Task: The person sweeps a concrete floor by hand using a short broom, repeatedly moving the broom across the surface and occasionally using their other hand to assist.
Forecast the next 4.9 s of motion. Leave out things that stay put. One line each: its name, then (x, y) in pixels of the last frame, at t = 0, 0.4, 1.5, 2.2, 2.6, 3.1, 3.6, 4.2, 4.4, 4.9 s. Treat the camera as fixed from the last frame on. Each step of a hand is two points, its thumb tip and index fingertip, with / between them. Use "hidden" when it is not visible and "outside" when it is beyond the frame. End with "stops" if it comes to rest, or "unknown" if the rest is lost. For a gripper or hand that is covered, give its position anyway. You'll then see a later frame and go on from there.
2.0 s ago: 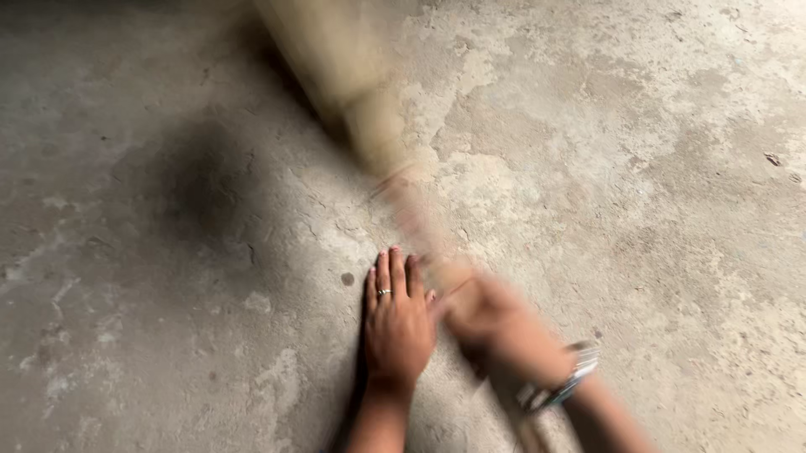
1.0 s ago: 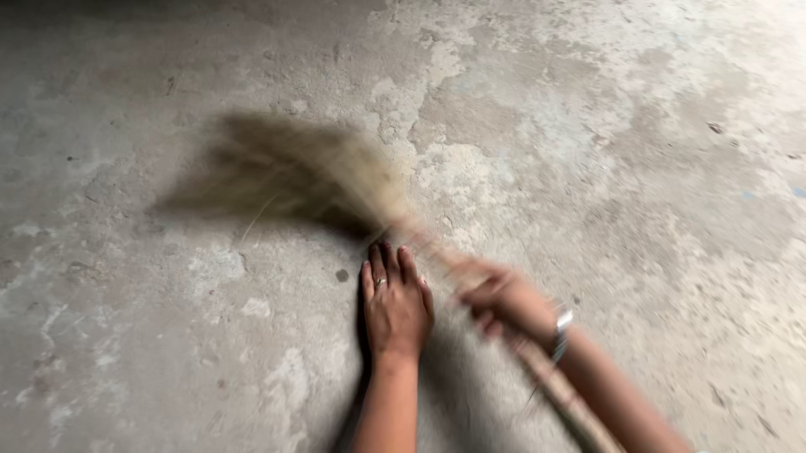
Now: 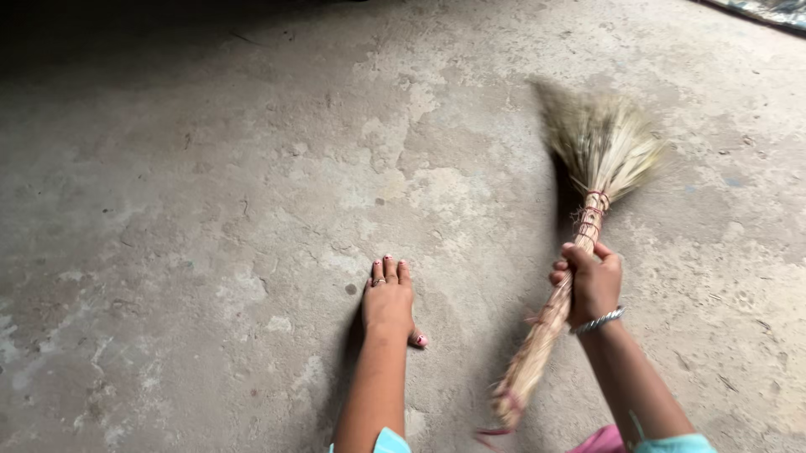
short straw broom: (588, 226) (391, 274) (572, 206) (539, 203) (377, 245) (521, 194) (475, 210) (362, 273) (491, 203) (331, 305)
left hand: (424, 349)/(400, 259) (417, 352)/(407, 267) (423, 349)/(399, 257) (424, 348)/(398, 257) (423, 342)/(398, 255) (419, 343)/(399, 250) (418, 344)/(385, 246) (422, 328)/(368, 268) (404, 310)/(370, 273) (395, 310)/(369, 271)
right hand: (566, 242)/(573, 236) (449, 323)/(428, 287) (546, 232)/(561, 220) (535, 229)/(538, 216) (433, 300)/(426, 261) (511, 239)/(529, 215) (502, 244)/(492, 226) (422, 333)/(400, 288) (507, 236)/(501, 222) (395, 342)/(382, 309)

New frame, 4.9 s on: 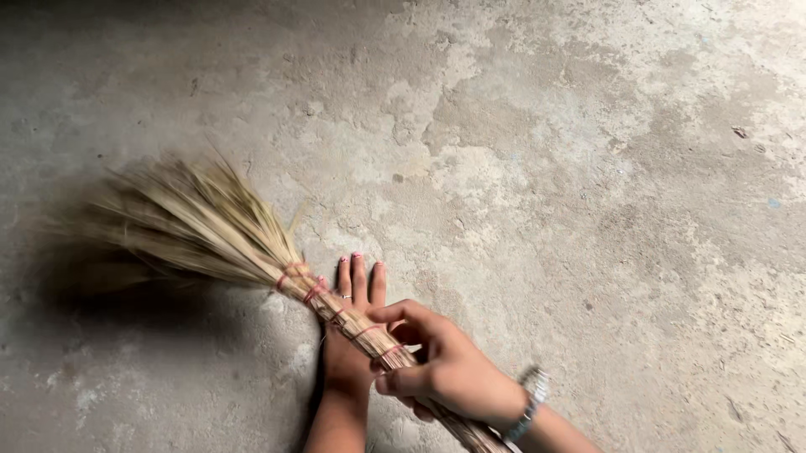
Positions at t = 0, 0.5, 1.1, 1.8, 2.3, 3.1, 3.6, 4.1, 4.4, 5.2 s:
short straw broom: (321, 299) (610, 175) (565, 166) (439, 193) (389, 196) (364, 217) (562, 245) (471, 240) (547, 211) (438, 228)
right hand: (392, 353)/(382, 310) (581, 227)/(612, 209) (565, 219)/(554, 210) (485, 265)/(475, 229) (400, 342)/(397, 322) (415, 327)/(403, 285) (541, 296)/(543, 285) (489, 283)/(481, 248) (532, 265)/(544, 222) (461, 306)/(456, 287)

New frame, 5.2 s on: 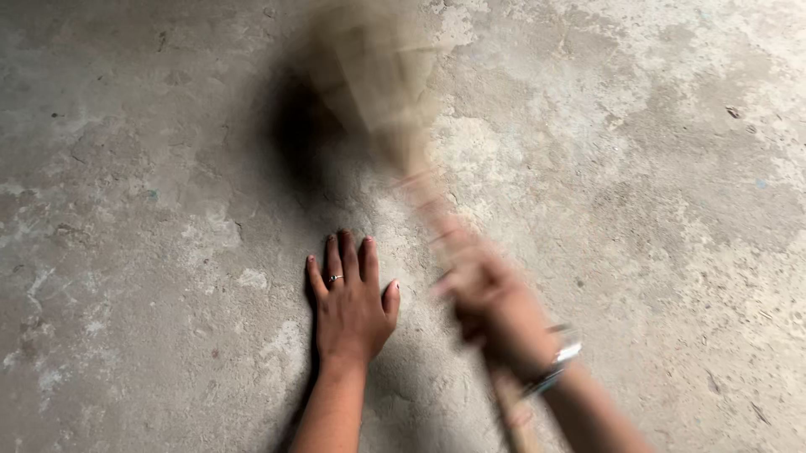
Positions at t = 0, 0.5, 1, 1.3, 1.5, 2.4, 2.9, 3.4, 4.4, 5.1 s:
short straw broom: (432, 204) (581, 182) (379, 244) (590, 182) (419, 192) (331, 273) (501, 163) (530, 172) (538, 176) (566, 173)
right hand: (455, 285)/(449, 265) (549, 215)/(565, 177) (415, 288)/(401, 255) (562, 207)/(596, 180) (453, 260)/(463, 226) (397, 331)/(373, 274) (491, 236)/(508, 197) (529, 211)/(535, 185) (514, 215)/(545, 191) (532, 204)/(553, 183)

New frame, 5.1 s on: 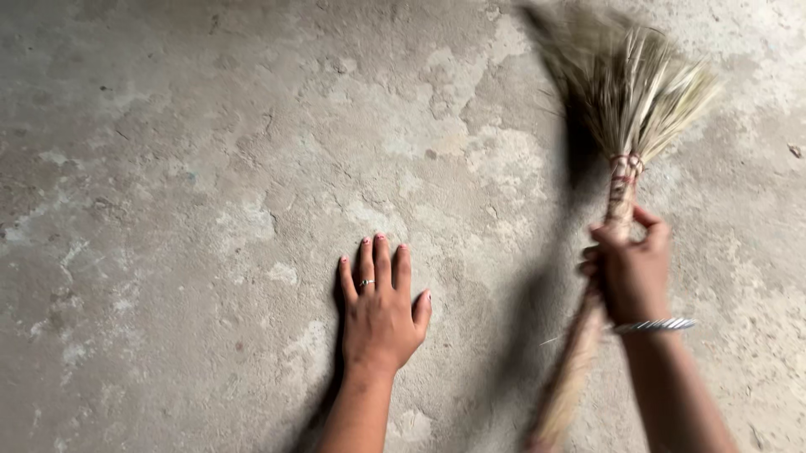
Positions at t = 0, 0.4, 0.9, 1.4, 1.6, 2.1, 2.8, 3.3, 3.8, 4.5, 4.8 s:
short straw broom: (621, 199) (409, 249) (467, 181) (620, 187) (569, 165) (613, 159) (587, 157) (614, 169) (611, 177) (599, 135) (281, 263)
right hand: (582, 227)/(605, 207) (462, 308)/(445, 270) (492, 246)/(468, 266) (608, 218)/(629, 197) (551, 216)/(551, 226) (618, 202)/(613, 180) (582, 206)/(586, 158) (595, 205)/(599, 164) (596, 205)/(586, 209) (590, 191)/(591, 188) (388, 309)/(403, 287)

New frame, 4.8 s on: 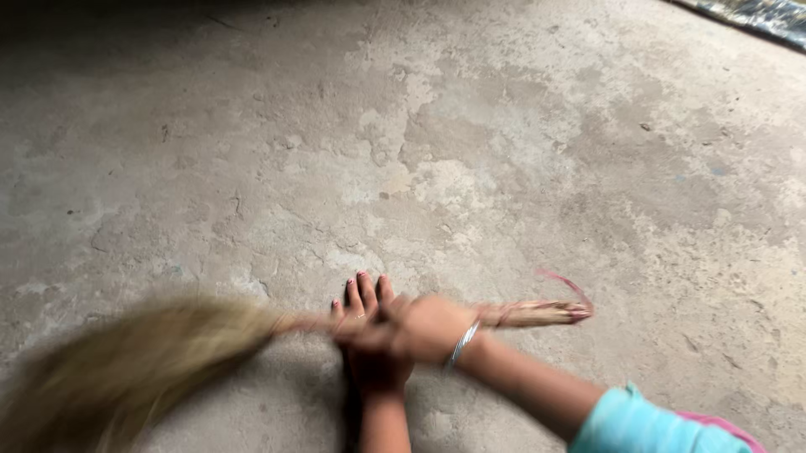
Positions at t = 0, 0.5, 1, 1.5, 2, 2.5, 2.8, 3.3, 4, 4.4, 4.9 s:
short straw broom: (283, 325) (489, 142) (491, 184) (351, 292) (602, 148) (438, 228) (581, 153) (381, 265) (306, 362) (505, 166) (323, 351)
left hand: (411, 305)/(389, 274) (413, 308)/(380, 273) (413, 306)/(380, 275) (410, 304)/(379, 273) (411, 307)/(379, 275) (412, 309)/(380, 279) (410, 307)/(379, 275) (415, 312)/(402, 287) (430, 314)/(399, 283) (438, 323)/(398, 286) (434, 329)/(409, 302)
right hand: (387, 336)/(394, 315) (494, 194)/(493, 185) (514, 240)/(503, 224) (458, 313)/(442, 301) (593, 179)/(598, 146) (494, 284)/(483, 266) (572, 182)/(571, 158) (463, 311)/(448, 289) (439, 369)/(413, 366) (519, 210)/(509, 192) (431, 367)/(427, 355)

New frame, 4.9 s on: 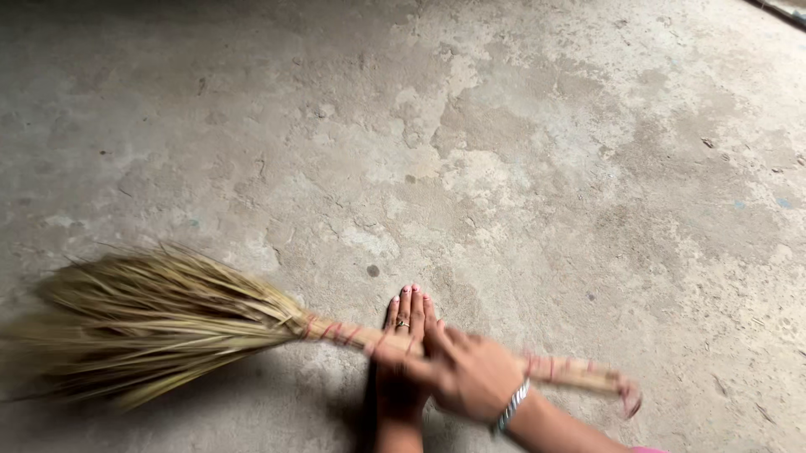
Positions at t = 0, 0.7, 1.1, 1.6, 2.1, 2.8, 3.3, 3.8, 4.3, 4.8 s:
short straw broom: (325, 328) (495, 192) (402, 232) (448, 221) (549, 178) (523, 178) (376, 292) (606, 123) (403, 192) (483, 137)
left hand: (441, 324)/(420, 291) (448, 319)/(420, 283) (445, 322)/(433, 296) (445, 317)/(417, 278) (445, 315)/(413, 277) (445, 315)/(413, 277) (443, 313)/(411, 277) (444, 314)/(414, 277) (442, 313)/(413, 278) (419, 283)/(403, 255)
right hand: (433, 363)/(430, 349) (522, 261)/(517, 245) (478, 287)/(457, 266) (500, 293)/(484, 277) (560, 219)/(558, 205) (551, 241)/(544, 232) (478, 308)/(441, 286) (603, 166)/(609, 136) (465, 257)/(476, 240) (520, 203)/(505, 165)

